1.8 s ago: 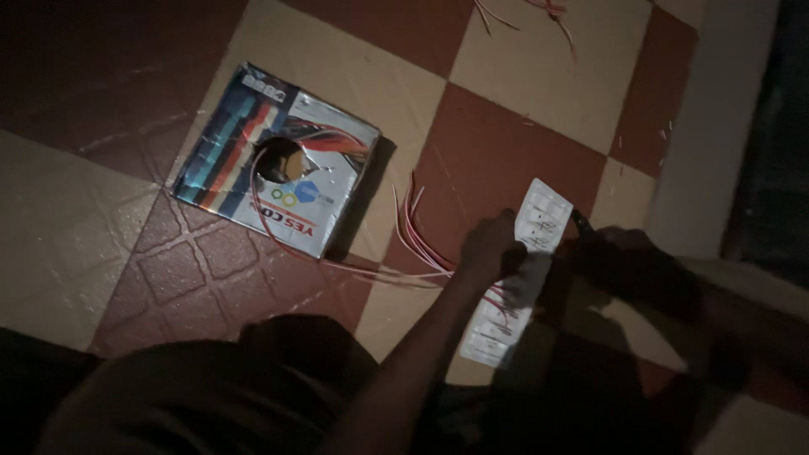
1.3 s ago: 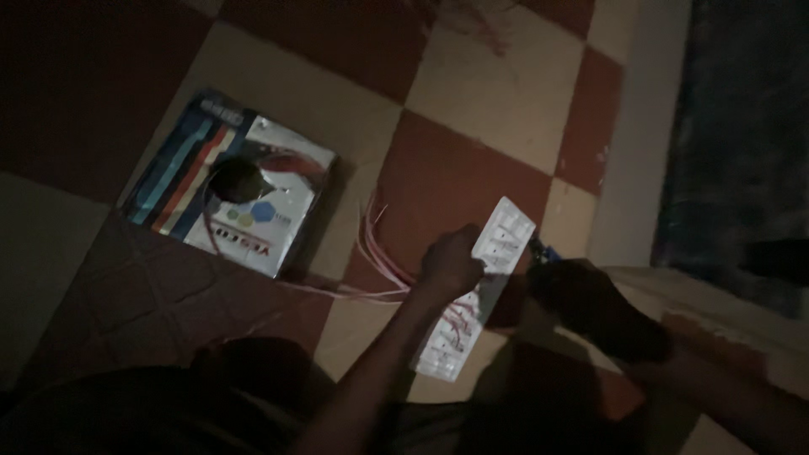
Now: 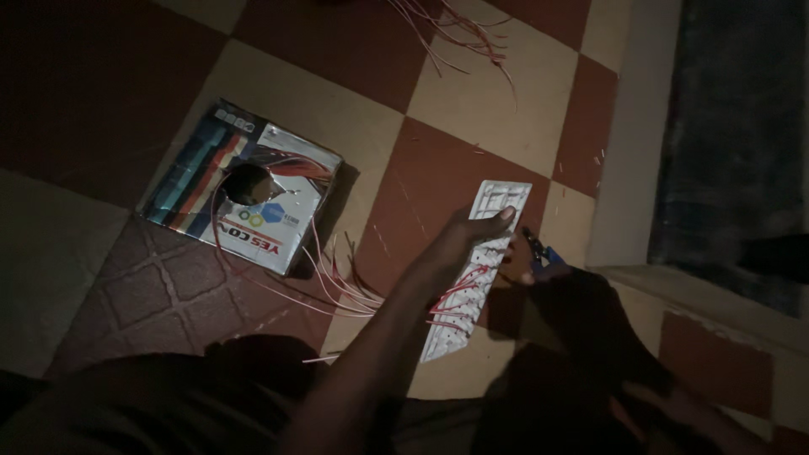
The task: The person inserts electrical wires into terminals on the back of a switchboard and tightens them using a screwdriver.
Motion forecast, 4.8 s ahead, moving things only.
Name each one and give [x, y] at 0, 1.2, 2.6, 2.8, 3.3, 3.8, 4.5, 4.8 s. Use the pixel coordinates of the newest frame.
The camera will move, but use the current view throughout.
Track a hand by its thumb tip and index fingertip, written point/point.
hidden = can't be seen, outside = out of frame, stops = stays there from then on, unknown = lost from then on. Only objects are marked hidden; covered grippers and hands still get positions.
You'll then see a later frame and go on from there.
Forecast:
white switchboard with red wires: [478, 269] [456, 312] stops
blue-handled wire stripper: [540, 253] [540, 253] [514, 315] [375, 328] [318, 222] [317, 228] [435, 345] [428, 339]
left hand: [508, 212]/[514, 217] [436, 279]/[422, 261] [308, 187]/[309, 184] [306, 182]/[310, 181] [301, 176]/[300, 162] [298, 193]/[293, 161] [302, 194]/[296, 181] [305, 195]/[308, 186]
right hand: [509, 268]/[518, 255] [464, 322]/[497, 293] [530, 304]/[511, 299] [386, 306]/[374, 305] [307, 234]/[310, 226] [307, 234]/[307, 210] [437, 333]/[437, 318] [437, 328]/[430, 318]

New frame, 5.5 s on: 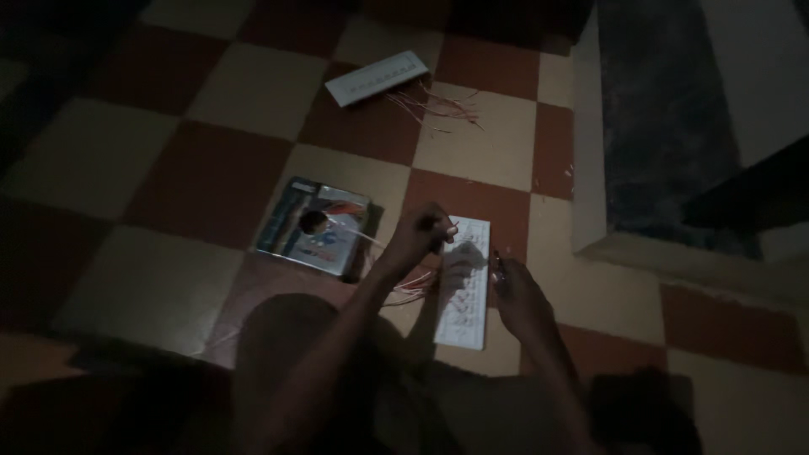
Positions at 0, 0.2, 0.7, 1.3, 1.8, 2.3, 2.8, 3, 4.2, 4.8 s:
blue-handled wire stripper: [499, 269] [488, 251] [479, 247] [477, 259] [478, 266] [532, 257] [557, 279] stops
long red supply wire: [364, 236] [364, 231] [374, 235] [366, 246] [364, 250] [370, 241] [377, 246] stops
left hand: [451, 230]/[443, 229] [463, 230]/[458, 228] [461, 240]/[466, 242] [463, 249]/[459, 252] [472, 266]/[455, 256] [474, 251]/[454, 250] [472, 244]/[468, 245] [473, 254]/[473, 250] [478, 262]/[478, 254] [476, 263]/[480, 255]
right hand: [494, 272]/[496, 264] [488, 271]/[492, 249] [482, 267]/[480, 245] [478, 276]/[478, 264] [473, 276]/[472, 262] [510, 256]/[516, 256] [503, 253]/[513, 226] [488, 260]/[490, 256] [493, 265]/[484, 268] [496, 258]/[483, 267]

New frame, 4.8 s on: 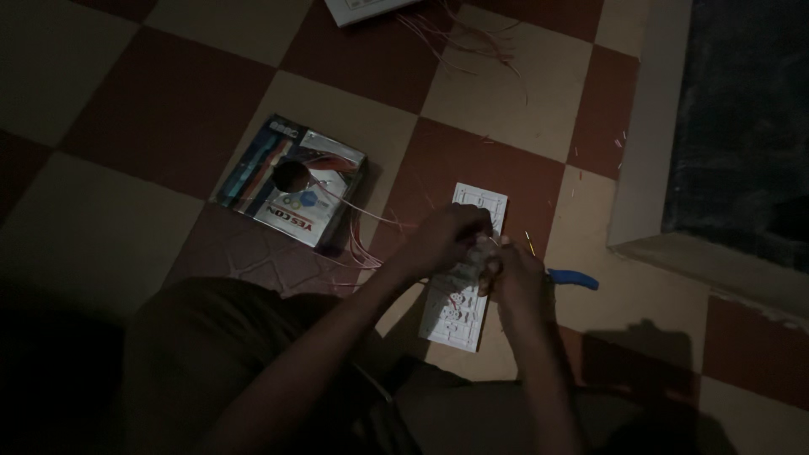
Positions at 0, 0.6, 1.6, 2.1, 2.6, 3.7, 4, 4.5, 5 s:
blue-handled wire stripper: [561, 277] [561, 277] [561, 277] [561, 277] [542, 293] [552, 274] [516, 263] stops
yellow screwdriver: [531, 246] [531, 246] [531, 246] [531, 246] [531, 246] [531, 246] [545, 256] [494, 210] [458, 207]
long red supply wire: [364, 211] [371, 210] [370, 210] [349, 237] [356, 225] [368, 219] stops
left hand: [476, 238]/[482, 229] [487, 240]/[488, 231] [488, 242]/[490, 231] [459, 241]/[455, 232] [463, 229]/[456, 224] [468, 236]/[460, 230] stops
right hand: [501, 235]/[484, 242] [499, 242]/[505, 234] [510, 249]/[509, 245] [510, 248]/[511, 244] [559, 264]/[572, 274] [575, 282]/[596, 280] [588, 264]/[606, 259] [570, 206]/[580, 194] [545, 199]/[556, 189]

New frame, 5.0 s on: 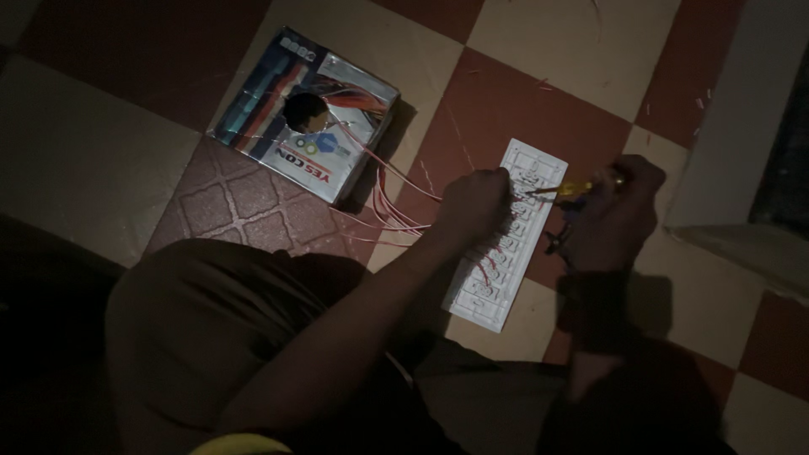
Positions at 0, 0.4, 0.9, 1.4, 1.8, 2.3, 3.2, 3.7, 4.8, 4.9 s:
yellow screwdriver: [571, 188] [574, 185] [562, 185] [557, 175] [561, 173] [559, 181] [550, 183] [564, 178] [550, 178] [553, 177]
right hand: [608, 171]/[624, 161] [596, 176]/[612, 159] [585, 179]/[596, 160] [570, 166]/[579, 151] [578, 171]/[582, 156] [575, 176]/[586, 164] [570, 174]/[582, 162] [586, 172]/[593, 151] [571, 170]/[587, 164] [583, 172]/[588, 164]

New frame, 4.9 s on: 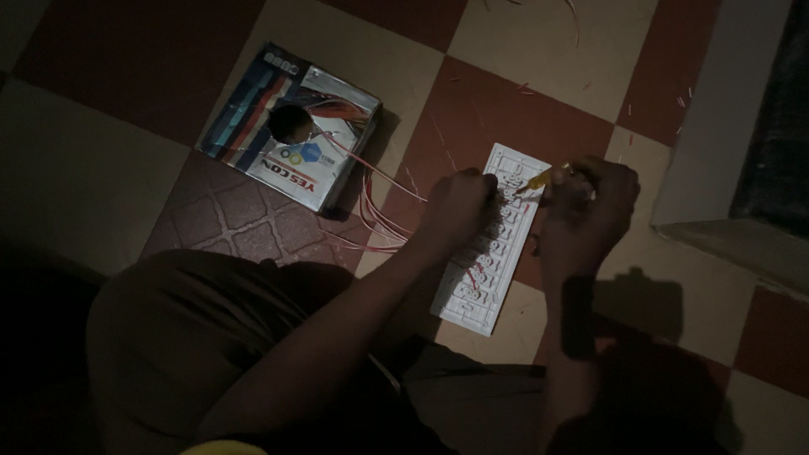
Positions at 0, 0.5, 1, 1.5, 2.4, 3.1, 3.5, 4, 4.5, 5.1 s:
left hand: [490, 203]/[486, 197] [487, 207]/[489, 202] [500, 200]/[497, 199] [498, 200]/[494, 184] [502, 208]/[509, 185] [494, 203]/[498, 184] [498, 197]/[501, 182] [494, 202]/[496, 186] stops
right hand: [570, 175]/[575, 167] [563, 171]/[575, 160] [558, 168]/[574, 162] [553, 171]/[576, 163] [544, 144]/[550, 122] [534, 172]/[579, 127] [543, 172]/[576, 126] [541, 167]/[577, 125] [537, 178]/[579, 129] [531, 175]/[568, 125]

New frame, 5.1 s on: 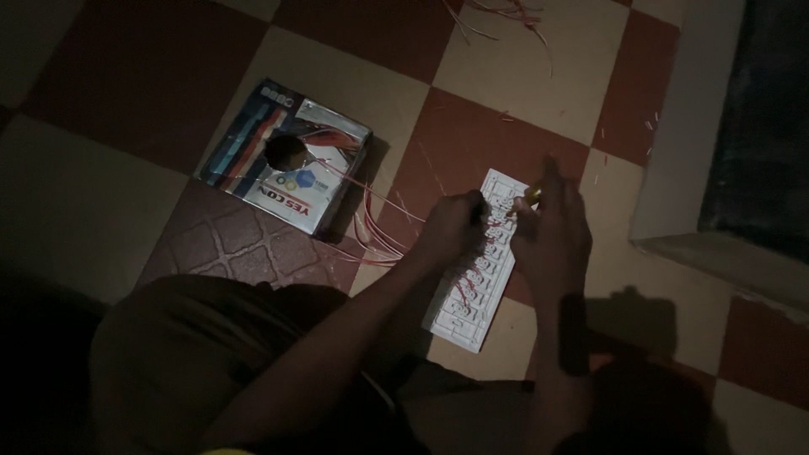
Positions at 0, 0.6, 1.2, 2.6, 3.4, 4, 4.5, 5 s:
white switchboard with red wires: [480, 260] [480, 260] [480, 260] [471, 208] [477, 187] [479, 181] [481, 178] [470, 185]
yellow screwdriver: [530, 198] [532, 206] [518, 209] [518, 214] [520, 209] [515, 208] [508, 201] [530, 223]
long red supply wire: [373, 192] [369, 191] [358, 184] [327, 199] stops
left hand: [478, 221]/[480, 212] [481, 226]/[481, 215] [472, 209]/[466, 199] [484, 174]/[480, 123] [475, 173]/[503, 120] [470, 171]/[504, 120] [471, 159]/[503, 115] [448, 147]/[457, 108]
right hand: [516, 199]/[547, 153] [509, 203]/[530, 167] [506, 207]/[526, 191] [528, 246]/[549, 233] [512, 227]/[525, 216] [513, 226]/[527, 219] [502, 219]/[521, 216] [522, 230]/[534, 225]

